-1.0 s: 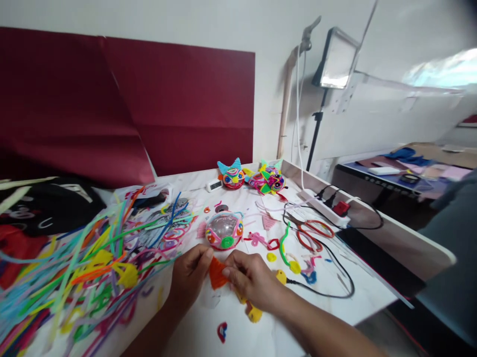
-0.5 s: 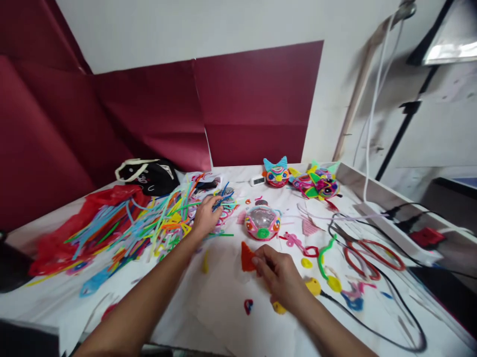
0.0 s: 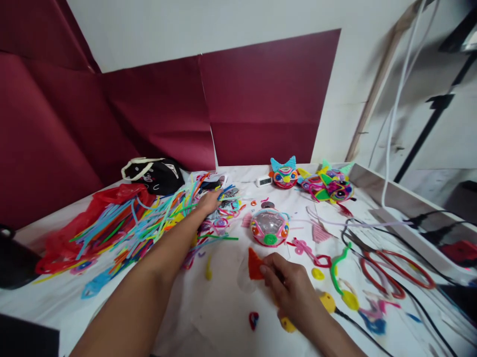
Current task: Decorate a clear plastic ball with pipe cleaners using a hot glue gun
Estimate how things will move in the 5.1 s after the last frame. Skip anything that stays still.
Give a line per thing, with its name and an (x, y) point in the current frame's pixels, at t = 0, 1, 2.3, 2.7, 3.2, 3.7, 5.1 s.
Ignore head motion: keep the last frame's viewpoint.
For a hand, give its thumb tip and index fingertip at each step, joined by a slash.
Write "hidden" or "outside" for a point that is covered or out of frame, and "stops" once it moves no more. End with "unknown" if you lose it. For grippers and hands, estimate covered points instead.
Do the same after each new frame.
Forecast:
orange pipe cleaner triangle: (255, 265) (254, 267) (251, 275) (251, 276) (248, 280) (247, 281) (248, 284)
bunch of multicolored pipe cleaners: (183, 213) (203, 209) (181, 219) (185, 220) (183, 224) (185, 220) (179, 223)
left hand: (224, 199)/(223, 193) (228, 176)/(226, 175) (181, 204)/(178, 201) (185, 203)/(183, 193) (160, 263)/(160, 256) (170, 237)/(174, 228) unknown
right hand: (263, 266)/(262, 279) (262, 268)/(260, 279) (259, 278)/(255, 281) (260, 279)/(256, 280) (258, 282)/(254, 284) (257, 283)/(253, 285) (257, 287)/(253, 286)

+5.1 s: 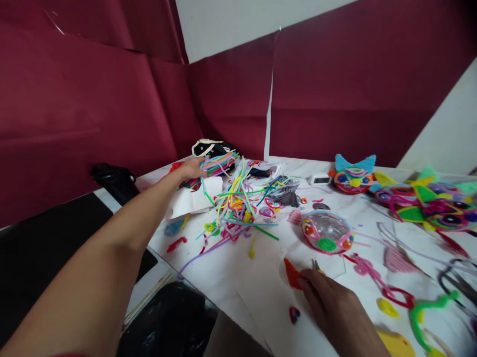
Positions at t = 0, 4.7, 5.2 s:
orange pipe cleaner triangle: (292, 275) hidden (285, 268)

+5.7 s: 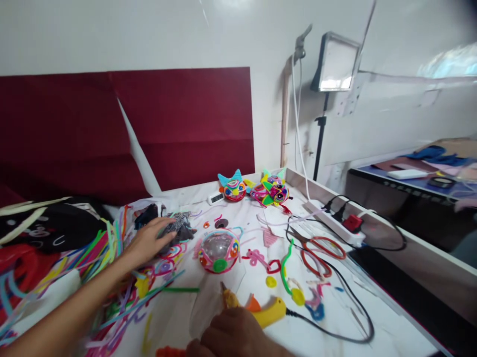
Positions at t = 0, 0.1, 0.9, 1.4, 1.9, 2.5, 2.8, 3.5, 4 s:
orange pipe cleaner triangle: (170, 352) (178, 341) (204, 294) (274, 243) (271, 232) (268, 236) (268, 233) (268, 244) (274, 230)
left hand: (174, 232)/(177, 224) (175, 239)/(180, 234) (186, 264)/(187, 256) (189, 266)/(190, 258) (190, 267)/(192, 261) (195, 268)/(197, 263) (196, 268)/(197, 264) stops
right hand: (193, 345)/outside (200, 335)/(203, 356) (211, 296)/(210, 297) (277, 244)/(280, 244) (276, 240)/(276, 233) (276, 241)/(278, 238) (275, 243)/(278, 236) (290, 259)/(280, 256) (290, 240)/(286, 233)

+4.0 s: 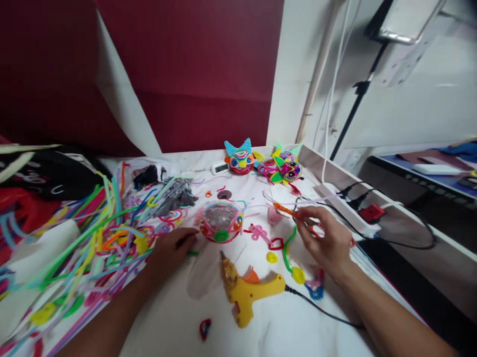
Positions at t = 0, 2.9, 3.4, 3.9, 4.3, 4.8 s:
orange pipe cleaner triangle: (283, 209) (278, 218) (278, 219) (280, 221) (280, 231) (280, 231)
bunch of multicolored pipe cleaners: (116, 236) (124, 229) (97, 194) (64, 197) (85, 215) (65, 257)
orange pipe cleaner: hidden hidden (29, 75) outside (87, 108) (183, 205)
left hand: (194, 237)/(197, 233) (118, 168)/(108, 165) (78, 114)/(71, 111) outside (88, 138)/(94, 139) (156, 218)/(168, 211)
right hand: (300, 222)/(298, 214) (294, 221)/(288, 216) (295, 222)/(287, 215) (295, 223)/(287, 216) (300, 219)/(293, 215) (172, 231)/(185, 208)

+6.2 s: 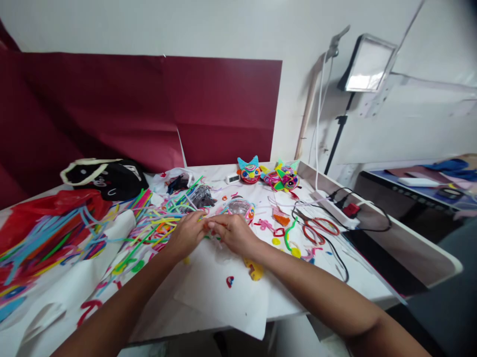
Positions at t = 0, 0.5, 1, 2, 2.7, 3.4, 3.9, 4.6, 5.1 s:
decorated clear plastic ball: (238, 209) (238, 209) (238, 209) (238, 209) (238, 209) (238, 209) (242, 208) (245, 206) (252, 212)
bunch of multicolored pipe cleaners: (160, 228) (159, 220) (174, 213) (169, 213) (164, 220) (168, 225) stops
orange pipe cleaner: (206, 226) (209, 212) hidden hidden hidden hidden hidden hidden hidden
left hand: (206, 225)/(210, 222) (188, 210)/(191, 210) (196, 202)/(193, 197) (203, 205)/(201, 201) (189, 214)/(191, 210) (210, 202)/(211, 191) unknown
right hand: (209, 225)/(204, 235) (229, 224)/(220, 214) (280, 210)/(272, 208) (279, 219)/(275, 221) (279, 219)/(276, 222) (277, 218)/(276, 221) (277, 219)/(276, 221) (268, 216)/(265, 212) (260, 229)/(258, 204)

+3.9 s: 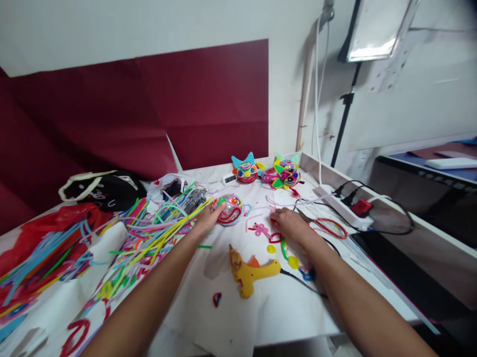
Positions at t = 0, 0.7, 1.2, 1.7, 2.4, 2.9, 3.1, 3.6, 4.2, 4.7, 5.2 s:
decorated clear plastic ball: (230, 212) (234, 213) (238, 221) (235, 229) (238, 233) (239, 237) (238, 236) (246, 222) (245, 226) (240, 236) (233, 233)
right hand: (274, 223)/(274, 224) (262, 221)/(260, 216) (248, 239)/(247, 209) (249, 243)/(246, 211) (248, 254)/(245, 210) (248, 263)/(247, 213) (249, 260)/(248, 212) (249, 248)/(256, 202) (249, 253)/(253, 205) (248, 261)/(247, 213) (239, 259)/(244, 213)

